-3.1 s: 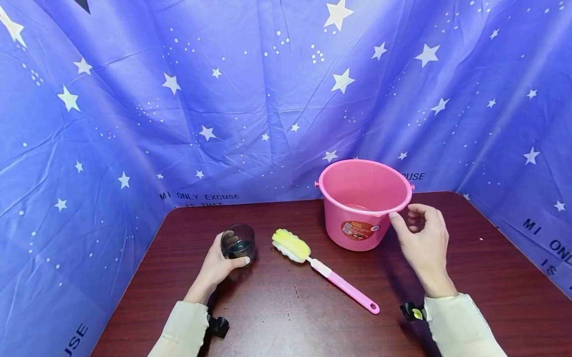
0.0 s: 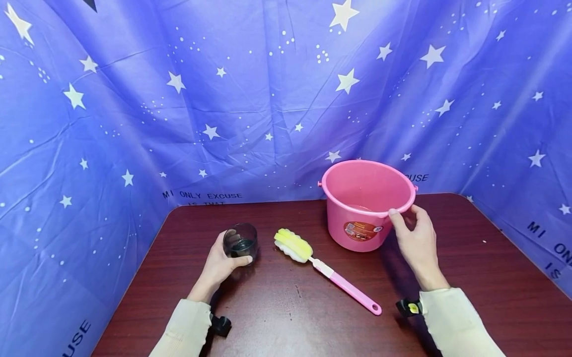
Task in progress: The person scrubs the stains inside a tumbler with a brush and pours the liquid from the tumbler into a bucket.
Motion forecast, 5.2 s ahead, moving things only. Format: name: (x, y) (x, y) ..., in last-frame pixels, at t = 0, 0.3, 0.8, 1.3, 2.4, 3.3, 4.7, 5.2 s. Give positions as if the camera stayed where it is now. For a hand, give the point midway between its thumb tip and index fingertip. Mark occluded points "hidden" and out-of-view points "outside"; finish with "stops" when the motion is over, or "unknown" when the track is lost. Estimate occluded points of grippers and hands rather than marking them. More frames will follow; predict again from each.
dark translucent tumbler: (241, 244) (241, 244) (243, 244) (243, 242) (247, 235) (258, 225) (283, 215) (289, 212)
left hand: (250, 245) (251, 246) (252, 246) (252, 244) (256, 237) (267, 227) (295, 214) (299, 210)

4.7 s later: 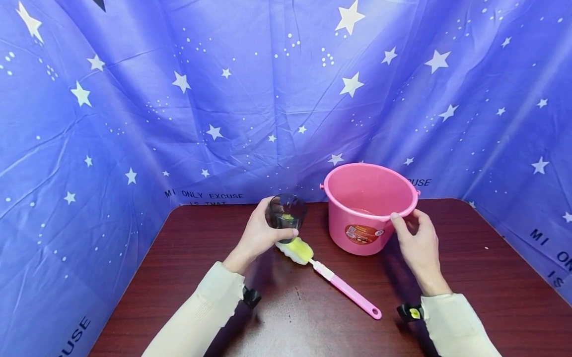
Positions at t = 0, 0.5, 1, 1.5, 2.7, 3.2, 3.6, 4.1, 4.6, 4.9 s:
dark translucent tumbler: (285, 216) (291, 213) (295, 211) (299, 207) (308, 199) (311, 195) (312, 193) (314, 191) stops
left hand: (297, 216) (301, 212) (304, 209) (309, 205) (319, 198) (321, 194) (321, 192) (323, 189) (325, 187) (326, 185)

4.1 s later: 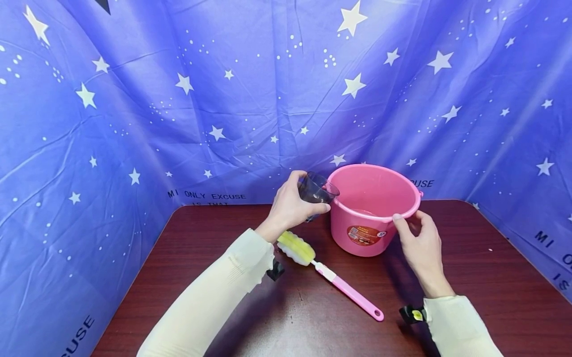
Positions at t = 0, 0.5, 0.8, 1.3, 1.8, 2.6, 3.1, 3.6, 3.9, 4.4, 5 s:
left hand: (325, 190) (327, 188) (328, 186) (329, 186) (332, 186) (333, 186) stops

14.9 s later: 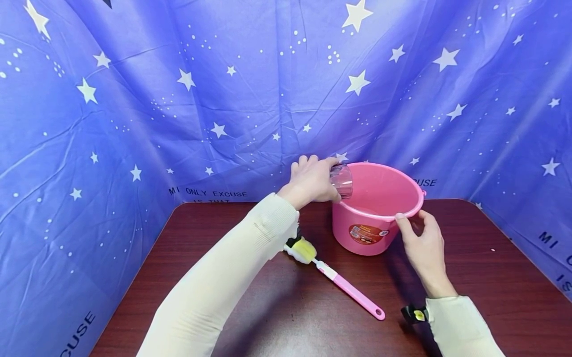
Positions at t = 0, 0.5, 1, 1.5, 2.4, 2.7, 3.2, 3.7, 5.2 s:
dark translucent tumbler: (338, 180) (335, 182) (332, 183) (330, 183) (325, 186) (323, 188) (321, 190) (313, 195) (295, 210)
left hand: (348, 179) (346, 181) (344, 182) (340, 184) (336, 187) (334, 187) (330, 190) (322, 195) (301, 212)

